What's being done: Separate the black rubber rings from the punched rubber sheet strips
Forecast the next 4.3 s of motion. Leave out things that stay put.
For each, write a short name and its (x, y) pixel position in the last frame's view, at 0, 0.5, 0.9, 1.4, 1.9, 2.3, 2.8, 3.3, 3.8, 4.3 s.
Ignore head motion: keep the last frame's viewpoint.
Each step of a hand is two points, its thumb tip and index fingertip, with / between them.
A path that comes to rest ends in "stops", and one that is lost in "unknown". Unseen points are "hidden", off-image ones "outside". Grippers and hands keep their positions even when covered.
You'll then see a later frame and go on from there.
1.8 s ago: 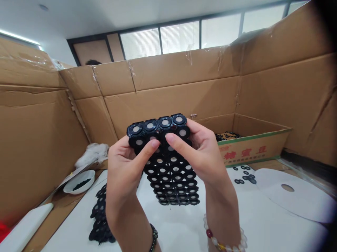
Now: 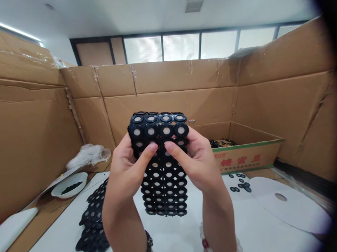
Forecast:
black punched rubber sheet with rings: (162, 162) (164, 163) (168, 164) (165, 160) (167, 160) (170, 161) (156, 169) stops
left hand: (158, 140)/(155, 129) (163, 143)/(161, 130) (169, 144)/(166, 131) (166, 142)/(163, 134) (164, 140)/(148, 127) (169, 149)/(159, 134) (157, 143)/(154, 137) (154, 142)/(153, 134) (156, 143)/(155, 133) (156, 144)/(154, 135)
right hand: (164, 142)/(162, 136) (166, 144)/(165, 140) (172, 141)/(171, 136) (169, 141)/(169, 136) (168, 139)/(166, 133) (175, 139)/(174, 132) (162, 141)/(159, 132) (161, 142)/(159, 130) (161, 141)/(158, 131) (159, 141)/(158, 137)

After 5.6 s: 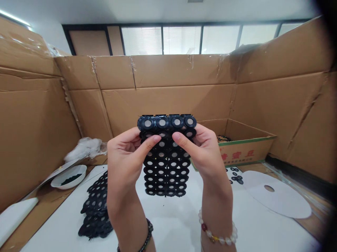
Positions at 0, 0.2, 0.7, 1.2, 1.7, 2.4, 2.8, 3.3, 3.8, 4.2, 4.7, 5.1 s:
black punched rubber sheet with rings: (167, 153) (167, 152) (161, 151) (162, 155) (161, 154) (161, 154) (165, 153) (169, 163) (160, 159) (164, 153) (168, 152) (166, 153)
left hand: (163, 135)/(159, 129) (162, 132)/(158, 124) (159, 133)/(154, 120) (160, 132)/(157, 120) (159, 133)/(156, 117) (159, 133)/(156, 118) (163, 138)/(162, 118) (168, 144)/(168, 126) (161, 138)/(159, 122) (161, 134)/(158, 122) (166, 132)/(163, 121) (158, 134)/(137, 104)
right hand: (171, 134)/(171, 132) (169, 134)/(169, 129) (159, 138)/(159, 133) (162, 136)/(160, 132) (161, 137)/(161, 139) (161, 136)/(160, 137) (187, 116)/(171, 119) (197, 119)/(214, 96) (165, 144)/(169, 116) (165, 139)/(168, 119) (170, 136)/(170, 121) (170, 136)/(170, 124)

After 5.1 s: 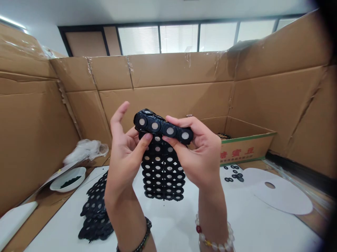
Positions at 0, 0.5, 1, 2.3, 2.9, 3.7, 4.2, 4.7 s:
black punched rubber sheet with rings: (162, 154) (166, 161) (166, 155) (171, 155) (167, 152) (168, 155) stops
left hand: (154, 134)/(131, 104) (160, 143)/(149, 124) (157, 138)/(149, 135) (168, 146)/(156, 137) (166, 138)/(155, 111) (162, 135)/(154, 124) (163, 134)/(158, 124) (163, 136)/(156, 126)
right hand: (167, 136)/(166, 123) (168, 144)/(167, 130) (169, 141)/(168, 134) (172, 141)/(182, 136) (168, 137)/(176, 122) stops

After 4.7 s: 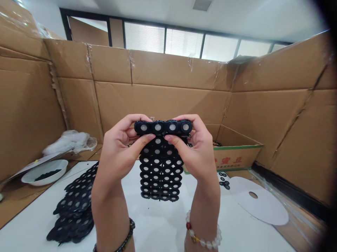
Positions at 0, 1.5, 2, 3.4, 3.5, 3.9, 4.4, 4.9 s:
black punched rubber sheet with rings: (161, 157) (174, 162) (166, 154) (160, 153) (159, 155) (153, 155) (149, 167) (155, 160)
left hand: (157, 136)/(152, 124) (179, 134)/(180, 130) (163, 139)/(164, 131) (149, 147)/(146, 135) (146, 147)/(144, 133) (137, 147)/(134, 133) (141, 144)/(135, 130) (140, 142)/(135, 129)
right hand: (164, 136)/(173, 123) (191, 120)/(195, 104) (166, 136)/(172, 121) (152, 153)/(165, 136) (150, 152)/(162, 136) (143, 154)/(156, 141) (147, 151)/(157, 144) (141, 158)/(162, 149)

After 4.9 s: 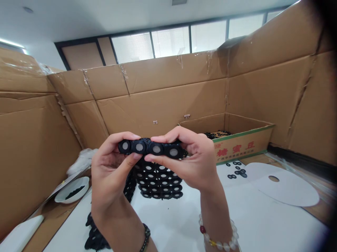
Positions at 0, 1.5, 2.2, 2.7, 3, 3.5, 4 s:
black punched rubber sheet with rings: (157, 164) (150, 158) (151, 154) (153, 173) (154, 173) (154, 157) (156, 157)
left hand: (141, 150)/(134, 140) (144, 142)/(136, 128) (147, 140)/(134, 121) (153, 147)/(137, 128) (147, 146)/(126, 124) (144, 136)/(130, 119) (136, 135)/(128, 127)
right hand: (143, 165)/(160, 153) (142, 151)/(153, 134) (154, 141)/(152, 128) (160, 145)/(157, 135) (157, 147)/(156, 129) (147, 143)/(161, 141) (146, 142)/(158, 144)

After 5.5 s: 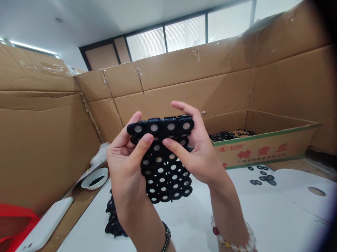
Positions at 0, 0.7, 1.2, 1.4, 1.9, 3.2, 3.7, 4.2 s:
black punched rubber sheet with rings: (163, 157) (164, 150) (163, 156) (160, 151) (159, 153) (161, 141) (176, 138) (181, 144)
left hand: (154, 130)/(137, 116) (167, 137)/(156, 125) (158, 138)/(141, 115) (152, 140)/(129, 112) (147, 137)/(125, 112) (149, 127)/(136, 110) (158, 119)/(142, 112) (172, 130)/(154, 103)
right hand: (162, 139)/(171, 102) (166, 143)/(167, 131) (168, 143)/(172, 138) (165, 144)/(169, 141) (160, 144)/(156, 129) (158, 162)/(171, 136) (192, 116)/(192, 103) (196, 125)/(196, 98)

